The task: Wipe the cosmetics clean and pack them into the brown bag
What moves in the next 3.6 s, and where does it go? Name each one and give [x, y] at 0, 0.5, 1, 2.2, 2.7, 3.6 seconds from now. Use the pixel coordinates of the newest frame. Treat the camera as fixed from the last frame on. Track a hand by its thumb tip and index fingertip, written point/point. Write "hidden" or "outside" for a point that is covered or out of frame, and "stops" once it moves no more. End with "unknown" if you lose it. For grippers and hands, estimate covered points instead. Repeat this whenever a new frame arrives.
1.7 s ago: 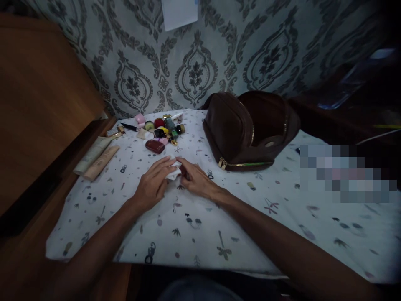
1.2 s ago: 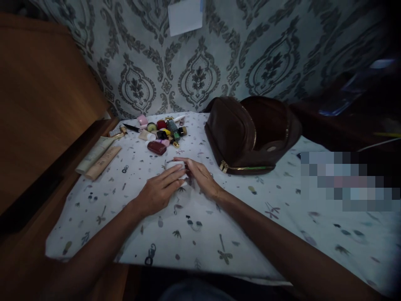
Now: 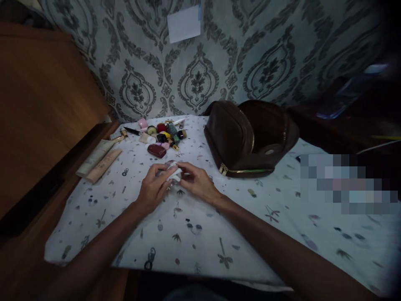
white cleaning wipe: [175, 175] [164, 174] [174, 178] [162, 174] [169, 182] [168, 179]
round pink cosmetic jar: [175, 170] [175, 170] [176, 170] [174, 171] [181, 167] [182, 163]
left hand: [169, 177]/[176, 165] [162, 170]/[166, 170] [171, 178]/[175, 174] [161, 174]/[169, 166] [167, 176]/[173, 168] [164, 175]/[172, 165]
right hand: [178, 179]/[171, 164] [178, 176]/[174, 162] [179, 175]/[173, 162] [179, 171]/[178, 159] [175, 178]/[179, 161] [185, 169]/[185, 152]

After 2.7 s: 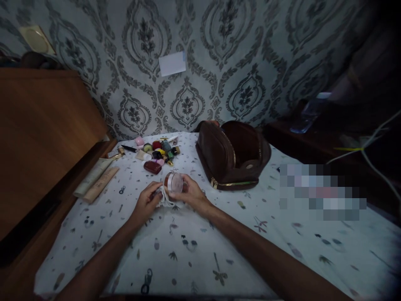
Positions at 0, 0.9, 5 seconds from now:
right hand: [169, 195]/[172, 178] [177, 186]/[177, 169] [230, 119]/[228, 121]

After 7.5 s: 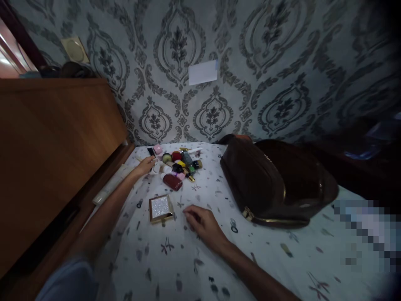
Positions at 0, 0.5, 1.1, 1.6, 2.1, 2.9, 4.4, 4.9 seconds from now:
white cleaning wipe: [156, 167] [163, 208] [162, 208] [166, 213] [177, 224] [184, 242] [155, 238] [164, 254]
square gold compact with glitter lid: [161, 208] [165, 224] [171, 236] [173, 233] [179, 238] [185, 239] [173, 236] [175, 235]
left hand: [160, 160]/[157, 166] [166, 201]/[167, 204] [167, 204]/[168, 206] [169, 210]/[171, 207] [176, 221]/[183, 216] [187, 243]/[190, 243] [158, 234]/[163, 227] [154, 256]/[171, 248]
right hand: [186, 214]/[183, 218] [178, 231]/[177, 206] [178, 255]/[172, 208] [176, 254]/[177, 200] [175, 253]/[179, 197] [177, 252]/[183, 195] [176, 253]/[179, 199] [177, 253]/[179, 200]

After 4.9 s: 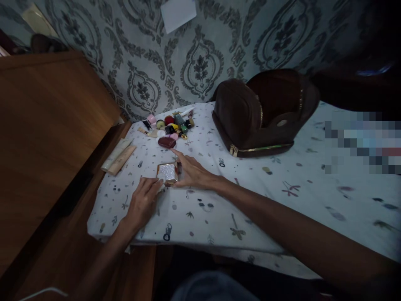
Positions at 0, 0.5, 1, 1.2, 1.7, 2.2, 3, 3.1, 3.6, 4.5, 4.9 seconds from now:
white cleaning wipe: [161, 186] [176, 182] [159, 183] [163, 183] [173, 177] [158, 175] [156, 172] [156, 172] [155, 170] stops
square gold compact with glitter lid: [167, 172] [168, 171] [168, 172] [168, 172] [173, 173] [168, 172] [175, 174] [175, 174] [167, 173] [165, 163] [166, 161]
left hand: [153, 189]/[165, 181] [170, 186]/[181, 182] [154, 183]/[163, 176] [157, 185]/[168, 178] [165, 177]/[177, 172] [153, 175]/[161, 170] [174, 167]/[181, 168] [173, 166]/[180, 166] [156, 168]/[159, 169] [157, 165]/[160, 160] [157, 165]/[159, 158]
right hand: [172, 186]/[169, 148] [176, 183]/[169, 149] [173, 187]/[170, 149] [173, 187]/[169, 149] [173, 186]/[169, 149] [173, 187]/[170, 149] [173, 187]/[171, 145] [173, 187]/[171, 145] [172, 186]/[167, 160] [170, 161]/[169, 164] [169, 174]/[168, 162]

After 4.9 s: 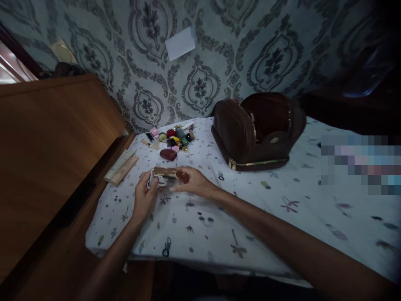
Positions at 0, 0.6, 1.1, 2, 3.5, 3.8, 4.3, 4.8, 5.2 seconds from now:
white cleaning wipe: [154, 181] [152, 180] [162, 183] [175, 176] [174, 183] [159, 177] [158, 185] [177, 187] [171, 189]
square gold compact with glitter lid: [167, 173] [170, 178] [174, 180] [170, 176] [169, 181] [172, 178] [174, 186] [180, 188] [178, 186]
left hand: [158, 176]/[160, 170] [155, 179]/[156, 168] [161, 182]/[165, 167] [165, 191]/[180, 177] [164, 192]/[179, 178] [156, 183]/[164, 170] [158, 185]/[161, 174] [169, 197]/[183, 183] [167, 199]/[178, 187]
right hand: [170, 186]/[168, 174] [176, 183]/[170, 180] [176, 184]/[177, 186] [177, 184]/[177, 186] [172, 192]/[174, 189] [173, 183]/[172, 181] [170, 189]/[169, 185] [175, 194]/[178, 193] [175, 193]/[176, 193]

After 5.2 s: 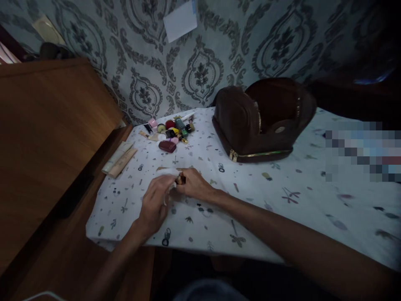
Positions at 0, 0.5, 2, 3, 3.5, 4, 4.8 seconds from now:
white cleaning wipe: [170, 181] [162, 176] [152, 173] [165, 176] [159, 171] [156, 161] [165, 181]
square gold compact with glitter lid: [177, 178] [171, 180] [169, 174] [174, 173] [173, 164] [168, 164] [171, 156]
left hand: [166, 191]/[177, 179] [162, 178]/[167, 165] [156, 171]/[158, 165] [163, 180]/[169, 165] [169, 172]/[165, 157] [158, 157]/[161, 150] [163, 166]/[164, 158]
right hand: [174, 185]/[175, 185] [169, 168]/[165, 176] [169, 192]/[164, 166] [169, 183]/[170, 167] [174, 164]/[178, 160] [172, 162]/[175, 166] [176, 159]/[174, 152]

